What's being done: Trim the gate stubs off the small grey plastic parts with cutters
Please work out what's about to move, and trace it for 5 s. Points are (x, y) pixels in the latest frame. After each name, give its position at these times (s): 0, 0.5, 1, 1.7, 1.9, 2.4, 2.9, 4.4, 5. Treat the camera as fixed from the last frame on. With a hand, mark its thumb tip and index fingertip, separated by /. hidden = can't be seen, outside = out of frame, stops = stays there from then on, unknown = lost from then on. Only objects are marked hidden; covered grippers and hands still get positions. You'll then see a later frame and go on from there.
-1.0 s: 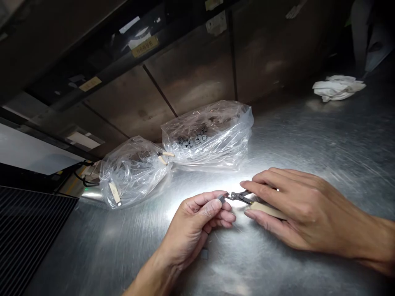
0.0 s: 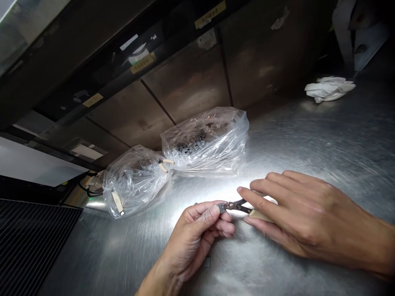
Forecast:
cutters with cream handles: (248, 208) (248, 210) (249, 212) (251, 202) (250, 201) (248, 208) (247, 208) (252, 190) (250, 197)
left hand: (223, 207)/(228, 206) (224, 208)/(228, 210) (227, 211)/(230, 217) (222, 208)/(220, 197) (222, 206)/(220, 199) (223, 209)/(226, 207) (222, 208)/(226, 211) (216, 207)/(221, 204) (211, 208)/(210, 196)
right hand: (251, 211)/(243, 198) (251, 214)/(245, 202) (253, 215)/(246, 205) (253, 206)/(245, 195) (254, 206)/(247, 194) (250, 213)/(245, 202) (249, 212)/(244, 199) (253, 196)/(247, 183) (251, 200)/(251, 194)

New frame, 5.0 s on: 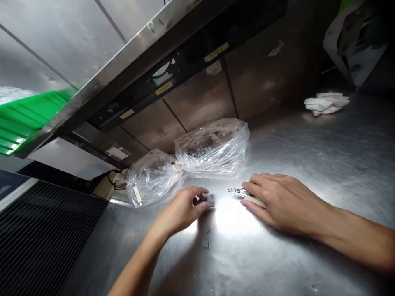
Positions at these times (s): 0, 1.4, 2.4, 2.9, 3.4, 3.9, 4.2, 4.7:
cutters with cream handles: (246, 195) (239, 201) (238, 209) stops
left hand: (212, 201)/(213, 192) (214, 203)/(216, 197) (215, 202)/(218, 200) stops
right hand: (247, 197)/(247, 193) (237, 206)/(234, 192) (237, 213)/(232, 200) (236, 212)/(232, 202) (237, 213)/(232, 203) (237, 213)/(232, 203) (237, 215)/(232, 204) (237, 215)/(234, 207)

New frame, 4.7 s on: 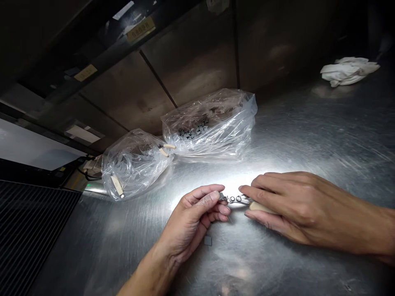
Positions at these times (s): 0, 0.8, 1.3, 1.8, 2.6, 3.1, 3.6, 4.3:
left hand: (224, 193)/(224, 188) (217, 191)/(219, 198) (217, 189)/(221, 196) (218, 190)/(225, 193) (218, 190)/(225, 194) (214, 190)/(221, 187) stops
right hand: (252, 209)/(242, 197) (247, 200)/(242, 187) (247, 201)/(241, 187) (248, 200)/(243, 188) (249, 200)/(243, 189) (250, 201)/(243, 191) (244, 202)/(239, 188) (247, 201)/(239, 189)

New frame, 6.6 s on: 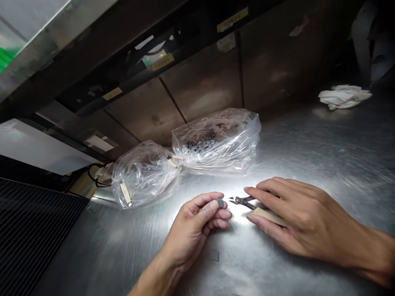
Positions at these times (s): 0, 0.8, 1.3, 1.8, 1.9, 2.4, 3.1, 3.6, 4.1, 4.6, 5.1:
small grey plastic part: (220, 203) (228, 210) (227, 209) stops
left hand: (225, 201)/(223, 197) (231, 207)/(230, 203) (231, 207)/(231, 202) (231, 207)/(232, 203) (231, 207)/(232, 203) (233, 207)/(232, 203) (230, 206)/(225, 200) (231, 210)/(223, 203) (230, 209)/(224, 199) (229, 206)/(225, 200) (231, 207)/(226, 201)
right hand: (254, 209)/(247, 194) (253, 213)/(245, 198) (253, 215)/(246, 200) (253, 215)/(245, 201) (252, 216)/(245, 201) (254, 216)/(246, 203) (254, 207)/(248, 192) (255, 212)/(248, 197) (254, 213)/(248, 199) (254, 215)/(247, 201) (255, 214)/(247, 202)

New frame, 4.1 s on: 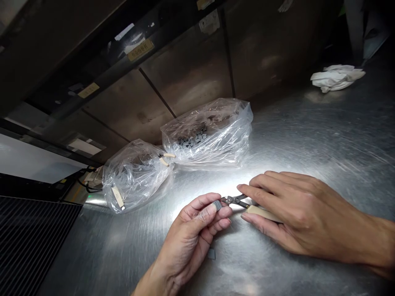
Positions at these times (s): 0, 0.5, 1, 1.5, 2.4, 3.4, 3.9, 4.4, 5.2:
cutters with cream handles: (248, 204) (246, 207) (246, 207) (246, 208) (244, 208) (245, 210) (246, 206) (244, 212) (245, 212)
left hand: (223, 207)/(217, 196) (221, 204)/(218, 197) (222, 205)/(219, 199) (224, 205)/(222, 199) (222, 204)/(220, 198) (226, 207)/(223, 200) (218, 201)/(216, 196) (220, 202)/(217, 197) (219, 203)/(214, 199)
right hand: (248, 210)/(241, 194) (247, 211)/(241, 196) (248, 210)/(241, 197) (249, 211)/(241, 199) (246, 213)/(237, 198) (248, 214)/(238, 201) (249, 213)/(240, 200) (245, 216)/(239, 203) (245, 218)/(240, 209)

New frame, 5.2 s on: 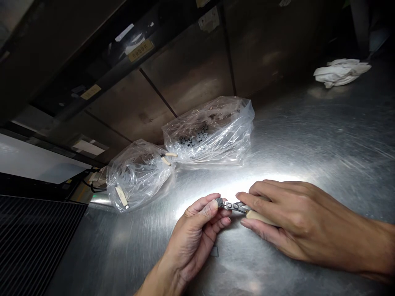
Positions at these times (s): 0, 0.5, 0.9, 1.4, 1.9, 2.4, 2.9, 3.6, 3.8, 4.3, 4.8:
cutters with cream handles: (247, 210) (247, 209) (250, 194) (248, 201) (247, 200) (251, 196) (250, 203) (249, 205) (249, 206) (250, 208) (250, 204)
small grey plastic part: (219, 202) (221, 204) (212, 197) hidden hidden hidden hidden hidden hidden hidden hidden
small grey plastic part: hidden hidden hidden hidden (212, 197) (215, 200) (219, 202) (221, 204) (221, 205) (221, 207) (220, 203)
left hand: (222, 201)/(217, 197) (224, 201)/(218, 197) (216, 193)/(208, 190) (205, 179)/(200, 173) (212, 197)/(215, 198) (218, 200)/(219, 192) (224, 203)/(226, 196) (225, 205)/(227, 198) (224, 205)/(228, 200) (225, 205)/(230, 202) (223, 203)/(227, 198)
right hand: (248, 216)/(242, 206) (250, 214)/(244, 208) (249, 197)/(249, 194) (251, 204)/(249, 201) (249, 203)/(244, 194) (251, 202)/(242, 186) (249, 208)/(242, 192) (252, 209)/(244, 196) (252, 210)/(245, 200) (253, 212)/(246, 202) (250, 209)/(244, 196)

